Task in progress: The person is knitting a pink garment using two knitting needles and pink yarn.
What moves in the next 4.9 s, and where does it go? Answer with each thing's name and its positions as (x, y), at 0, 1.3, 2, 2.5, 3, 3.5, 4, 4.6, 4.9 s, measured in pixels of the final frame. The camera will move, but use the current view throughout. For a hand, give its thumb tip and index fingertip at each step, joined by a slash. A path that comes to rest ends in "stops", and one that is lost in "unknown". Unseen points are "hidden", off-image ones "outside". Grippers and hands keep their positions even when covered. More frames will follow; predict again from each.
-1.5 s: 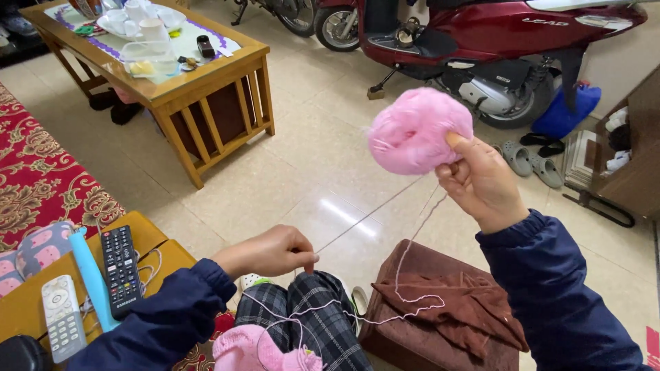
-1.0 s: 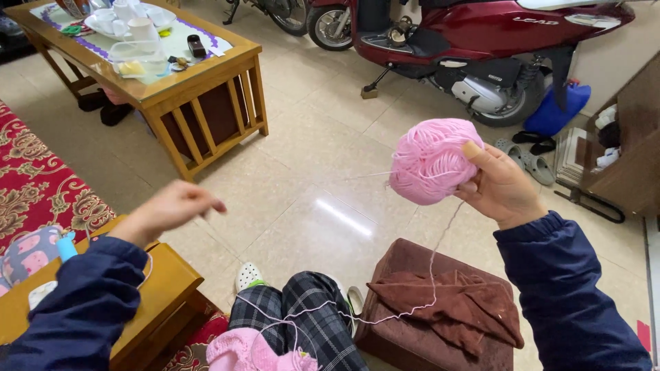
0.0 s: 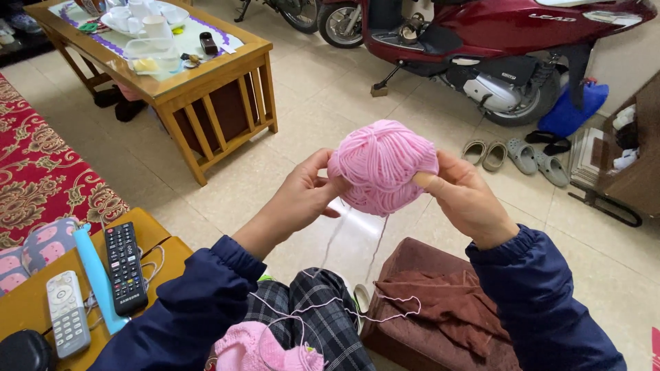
ball of pink yarn: (383, 167) (408, 148) (435, 159) (410, 190) (363, 179) (367, 186) (336, 198) (395, 179) (399, 213)
left hand: (355, 176)/(353, 167) (352, 201)/(355, 160) (356, 169)/(368, 163) (394, 198)/(393, 190) (368, 165)/(361, 183) (328, 192)/(326, 173) (326, 200)/(326, 189) (300, 193)/(297, 197) (221, 108)/(214, 122)
right hand: (414, 172)/(404, 150) (442, 161)/(436, 137) (453, 166)/(445, 157) (406, 150)/(391, 127) (364, 202)/(377, 161) (401, 178)/(370, 177) (395, 206)/(363, 168) (428, 171)/(403, 152) (420, 197)/(402, 183)

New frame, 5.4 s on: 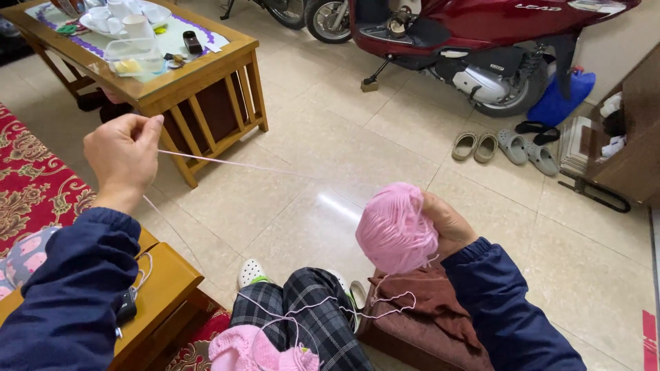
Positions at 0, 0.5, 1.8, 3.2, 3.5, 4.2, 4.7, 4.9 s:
ball of pink yarn: (396, 228) (389, 209) (406, 191) (472, 176) (490, 223) (470, 302) (440, 323) (440, 323)
pink knitted garment on a needle: (257, 351) (257, 351) (257, 351) (257, 351) (257, 351) (257, 351) outside outside
left hand: (159, 114)/(157, 133) (144, 97)/(140, 111) (296, 167)/(305, 177) (134, 164)/(129, 167) (74, 140)/(69, 152) (206, 191)/(176, 158) outside outside
right hand: (411, 199)/(397, 195) (406, 194)/(393, 182) (433, 169)/(425, 144) (505, 181)/(514, 166) (514, 206)/(509, 196) (489, 322)/(488, 310) (341, 340)/(328, 338) outside

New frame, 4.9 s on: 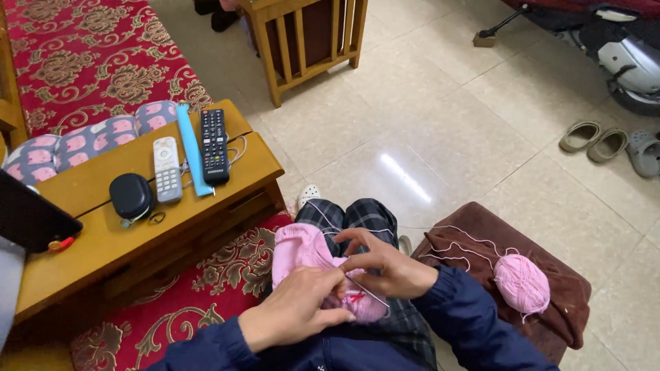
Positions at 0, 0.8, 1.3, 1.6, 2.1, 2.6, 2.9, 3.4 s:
pink knitted garment on a needle: (320, 268) (292, 274) (243, 219) (234, 185) (227, 169) (221, 164) (236, 161) (226, 148)
metal knitting needle: (363, 290) (338, 296) (315, 208) (462, 121) (579, 146) (413, 118) (328, 173) (369, 96)
left hand: (350, 318)/(335, 298) (299, 235)/(317, 205) (257, 184)/(278, 178) (249, 164)/(268, 159) (240, 133)/(260, 121) (260, 111)/(278, 108) (278, 111)/(295, 108) (269, 105)/(289, 100)
right hand: (353, 278)/(341, 277) (369, 200)/(359, 201) (332, 225)/(324, 221) (469, 164)/(472, 137) (580, 148)/(564, 137) (405, 132)/(402, 128) (332, 174)/(328, 180) (369, 123)/(364, 123)

